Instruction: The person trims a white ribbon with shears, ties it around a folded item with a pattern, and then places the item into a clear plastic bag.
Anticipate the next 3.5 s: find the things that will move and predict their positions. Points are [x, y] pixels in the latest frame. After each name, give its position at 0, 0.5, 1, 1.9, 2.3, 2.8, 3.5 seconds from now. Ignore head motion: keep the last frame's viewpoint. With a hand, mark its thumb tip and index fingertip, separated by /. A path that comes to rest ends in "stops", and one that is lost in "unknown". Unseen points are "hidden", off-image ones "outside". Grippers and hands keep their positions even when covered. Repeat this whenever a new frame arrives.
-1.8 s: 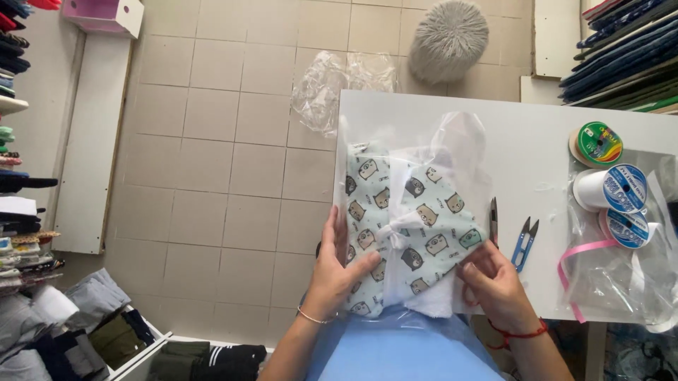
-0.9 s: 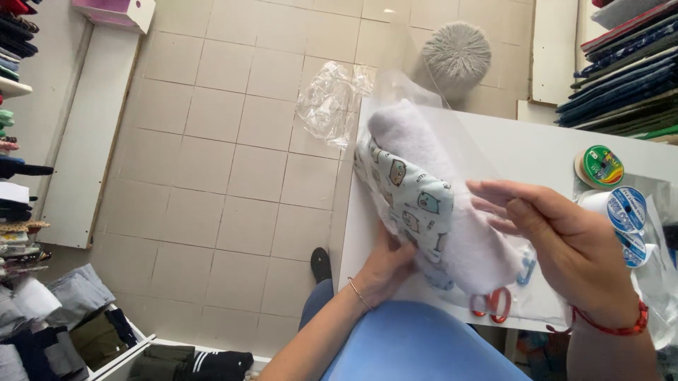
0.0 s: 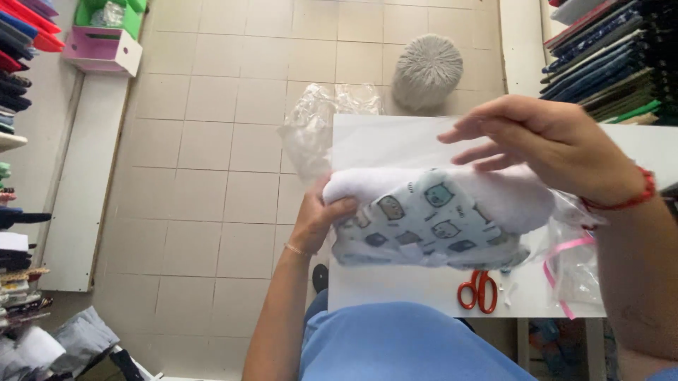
clear plastic bag with folded white and patterned towel: [434, 215] [378, 250] [384, 252] [457, 127] [442, 145] [415, 196] [415, 196]
left hand: [356, 204]/[352, 186] [323, 229]/[281, 213] [435, 168]/[409, 167] outside [316, 177]/[322, 187] [336, 298]/[350, 294] [404, 268]/[396, 269]
right hand: [488, 130]/[458, 132] [498, 183]/[487, 177] [487, 274]/[487, 275] [608, 128]/[630, 118] [561, 219]/[586, 190] [481, 312]/[481, 302] [431, 333]/[428, 325]

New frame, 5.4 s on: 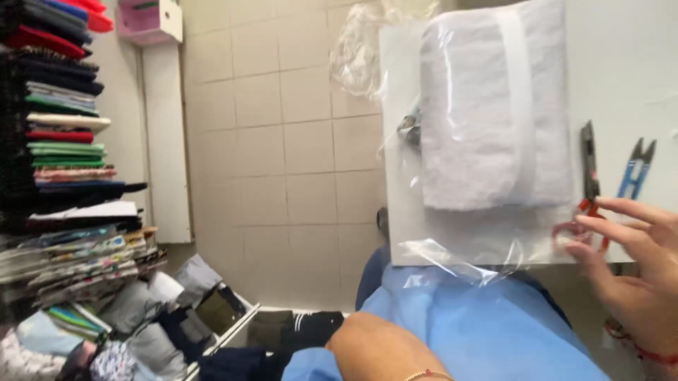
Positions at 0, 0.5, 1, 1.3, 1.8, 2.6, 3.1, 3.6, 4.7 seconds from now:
clear plastic bag with folded white and patterned towel: [492, 122] [497, 123] [494, 118] [489, 115] [483, 122] [500, 115] [521, 98] [520, 101] [515, 100]
right hand: [569, 236]/[582, 214] [538, 240]/[539, 220] [585, 218]/[582, 201] [611, 224]/[572, 204] [543, 246]/[531, 234] [607, 184]/[582, 189] [599, 156]/[580, 177] outside outside

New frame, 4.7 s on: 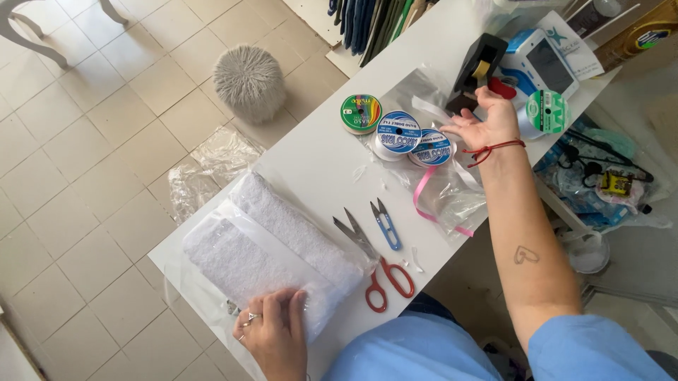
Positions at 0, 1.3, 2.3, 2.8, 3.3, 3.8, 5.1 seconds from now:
left hand: [298, 294]/[291, 298] [297, 291]/[291, 298] [297, 291]/[289, 302] [299, 285]/[293, 290] [298, 286]/[292, 291] [298, 285]/[290, 291] [255, 329]/[250, 329]
right hand: [477, 93]/[476, 87] [379, 191]/[377, 195] [333, 204]/[320, 186] [479, 95]/[478, 101] [471, 90]/[470, 87] [456, 105]/[448, 109] [275, 326]/[254, 319]

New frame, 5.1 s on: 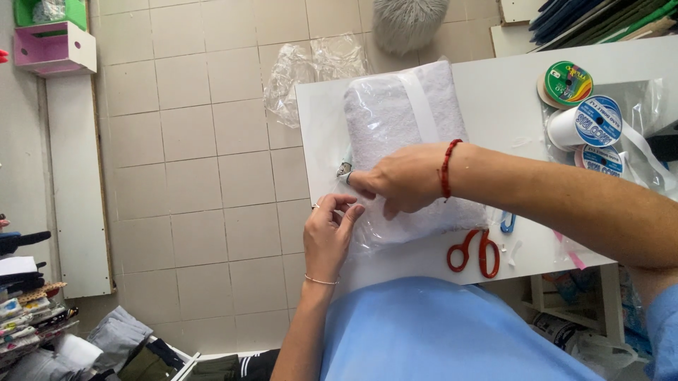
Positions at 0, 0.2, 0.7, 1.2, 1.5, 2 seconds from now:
clear plastic bag with folded white and patterned towel: [411, 150] [411, 149] [410, 155] [361, 149] [375, 150] [374, 153]
left hand: [363, 205]/[354, 202] [362, 204]/[354, 202] [340, 230]/[330, 223] [295, 228]/[283, 219] [316, 236]/[286, 207] [321, 232]/[335, 228]
right hand: [389, 212]/[374, 194] [396, 200]/[378, 164] [427, 135]/[441, 101] [355, 171]/[355, 149] [387, 193]/[347, 181] [381, 230]/[372, 228]

